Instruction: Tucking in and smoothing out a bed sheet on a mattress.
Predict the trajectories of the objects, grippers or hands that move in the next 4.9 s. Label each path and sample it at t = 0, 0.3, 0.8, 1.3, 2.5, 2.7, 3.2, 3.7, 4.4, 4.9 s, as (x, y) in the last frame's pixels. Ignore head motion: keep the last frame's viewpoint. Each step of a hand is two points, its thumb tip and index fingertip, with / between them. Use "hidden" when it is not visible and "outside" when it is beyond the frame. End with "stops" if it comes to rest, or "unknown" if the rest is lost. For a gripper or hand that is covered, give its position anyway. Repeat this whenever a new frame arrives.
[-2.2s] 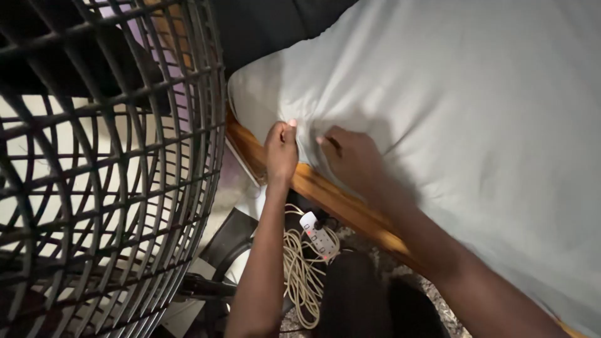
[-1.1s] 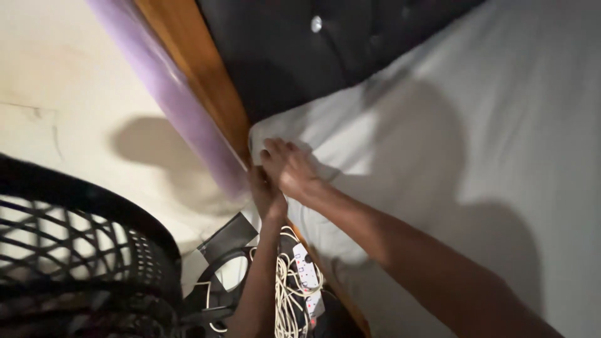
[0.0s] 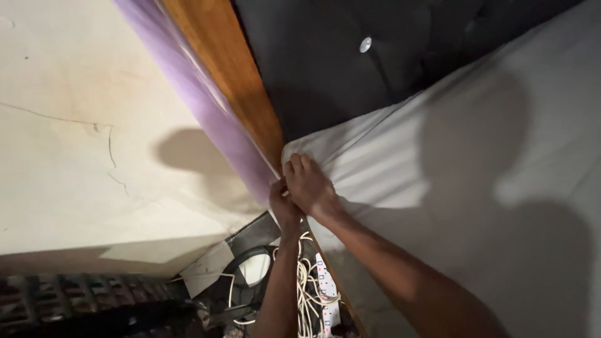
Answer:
grey bed sheet: (470, 183) (473, 181) (469, 172) (465, 169) (453, 173) (450, 177) (447, 173) (469, 173) (439, 190) (455, 212)
left hand: (295, 185)/(292, 180) (293, 174)/(290, 172) (274, 172)/(273, 169) (263, 177)/(261, 174) (264, 155)/(263, 161) (266, 162)/(265, 169) (284, 160)/(289, 155) (273, 165)/(270, 155) (286, 188)/(283, 172) (297, 206)/(293, 205)
right hand: (290, 181)/(290, 169) (300, 173)/(300, 172) (295, 166)/(288, 157) (270, 169)/(267, 160) (281, 160)/(285, 137) (283, 160)/(282, 147) (281, 165)/(282, 162) (275, 164)/(280, 161) (304, 209)/(297, 179) (321, 248)/(313, 222)

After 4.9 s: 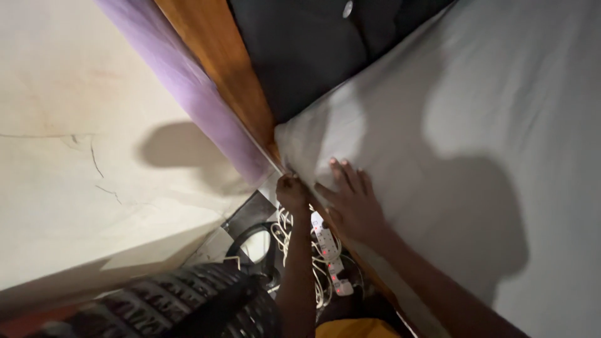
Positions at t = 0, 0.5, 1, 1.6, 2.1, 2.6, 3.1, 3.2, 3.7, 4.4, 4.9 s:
grey bed sheet: (455, 155) (475, 162) (480, 170) (490, 188) (512, 198) (520, 195) outside outside outside outside outside
left hand: (296, 176)/(292, 175) (306, 189)/(302, 186) (300, 192)/(286, 191) (308, 179)/(292, 181) (359, 231)/(343, 213) (376, 233)/(365, 215) (499, 258)/(496, 237) (531, 291)/(533, 266) outside outside outside
right hand: (330, 208)/(319, 184) (326, 207)/(322, 184) (328, 206)/(331, 171) (368, 229)/(370, 201) (420, 299)/(430, 256) (432, 325)/(425, 284) (512, 315)/(534, 294) (540, 335)/(562, 312) outside outside outside

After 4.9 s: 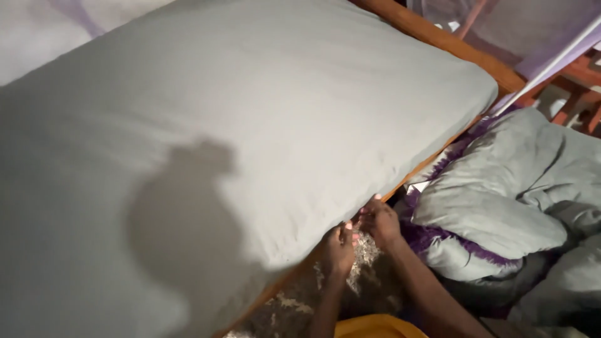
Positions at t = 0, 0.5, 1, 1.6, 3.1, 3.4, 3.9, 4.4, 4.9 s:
grey bed sheet: (235, 146) (250, 132) (288, 96) (311, 74) (356, 40) (350, 46) (348, 47) (354, 40) (333, 52)
left hand: (349, 225)/(353, 226) (386, 219)/(384, 223) (433, 173)/(424, 175) (433, 154)/(431, 158) (509, 53)/(508, 39) (510, 50)/(504, 46) (512, 53)/(509, 49) (509, 58)/(507, 57) (483, 110)/(474, 89)
right hand: (374, 198)/(366, 209) (405, 198)/(399, 205) (453, 141)/(440, 150) (480, 91)/(481, 94) (496, 76)/(498, 83) (490, 88)/(486, 87) (493, 86)/(501, 90) (480, 88)/(483, 83) (478, 102)/(481, 81)

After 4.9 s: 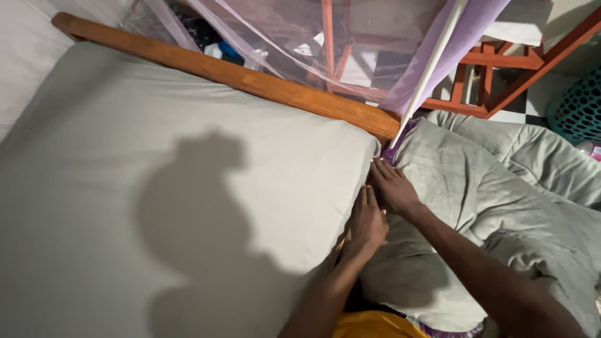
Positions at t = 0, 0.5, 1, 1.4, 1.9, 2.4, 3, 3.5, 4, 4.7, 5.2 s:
grey bed sheet: (178, 197) (183, 193) (183, 185) (184, 179) (179, 188) (176, 187) (182, 184) (179, 184) (171, 196) (181, 190) (183, 187)
left hand: (383, 212)/(366, 185) (393, 213)/(369, 190) (391, 208)/(362, 186) (388, 188)/(359, 170) (383, 189)/(369, 179) (382, 204)/(362, 174) (376, 200)/(358, 176) (379, 204)/(355, 178) (377, 202)/(356, 178) (378, 212)/(355, 185) (367, 223)/(351, 198)
right hand: (378, 186)/(373, 161) (369, 180)/(365, 161) (369, 185)/(364, 161) (363, 180)/(362, 174) (364, 188)/(360, 165) (369, 185)/(365, 166) (364, 157)/(371, 139) (367, 135)/(354, 139) (366, 175)/(362, 166) (368, 188)/(368, 176) (381, 191)/(369, 175)

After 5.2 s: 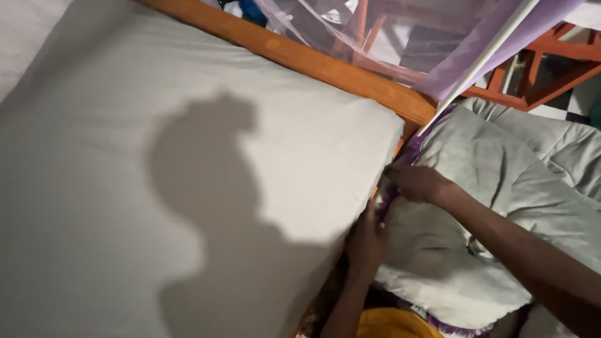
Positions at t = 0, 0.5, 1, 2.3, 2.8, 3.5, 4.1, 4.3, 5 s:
grey bed sheet: (188, 174) (162, 219) (144, 254) (149, 287) (136, 289) (140, 291) (133, 335) (149, 334) outside
left hand: (383, 226)/(368, 198) (372, 305)/(348, 274) outside/(344, 310) outside/(330, 318) outside/(326, 316) outside/(309, 326) outside outside outside
right hand: (399, 191)/(387, 173) (379, 249)/(379, 244) (363, 301)/(349, 272) outside/(326, 312) outside/(327, 305) outside/(302, 337) outside (294, 288)/(293, 260) (266, 332)/(261, 319)

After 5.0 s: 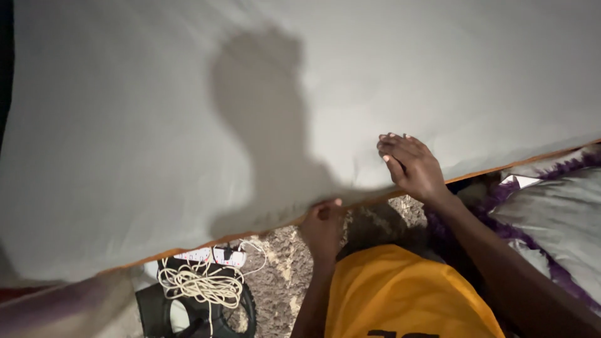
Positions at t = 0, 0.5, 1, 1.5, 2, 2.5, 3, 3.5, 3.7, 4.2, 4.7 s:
grey bed sheet: (291, 108) (291, 102) (303, 92) (263, 84) (253, 91) (252, 78) (250, 64) (257, 57) (257, 61) (277, 58) (275, 69)
left hand: (338, 205)/(331, 207) (317, 220)/(313, 217) (342, 139)/(318, 128) (322, 141)/(314, 126) (226, 99)/(202, 97) (316, 113)/(321, 85) (329, 66)/(320, 48) (248, 25)/(227, 17) (255, 28)/(235, 21) (250, 21)/(238, 16) (356, 75)/(356, 59)
right hand: (384, 158)/(380, 150) (384, 153)/(380, 141) (406, 163)/(399, 148) (378, 158)/(378, 132) (306, 134)/(307, 109) (336, 136)/(339, 118) (306, 166)/(315, 142) (308, 165)/(317, 144) (316, 165)/(318, 156) (312, 169)/(314, 153) (294, 178)/(297, 156)

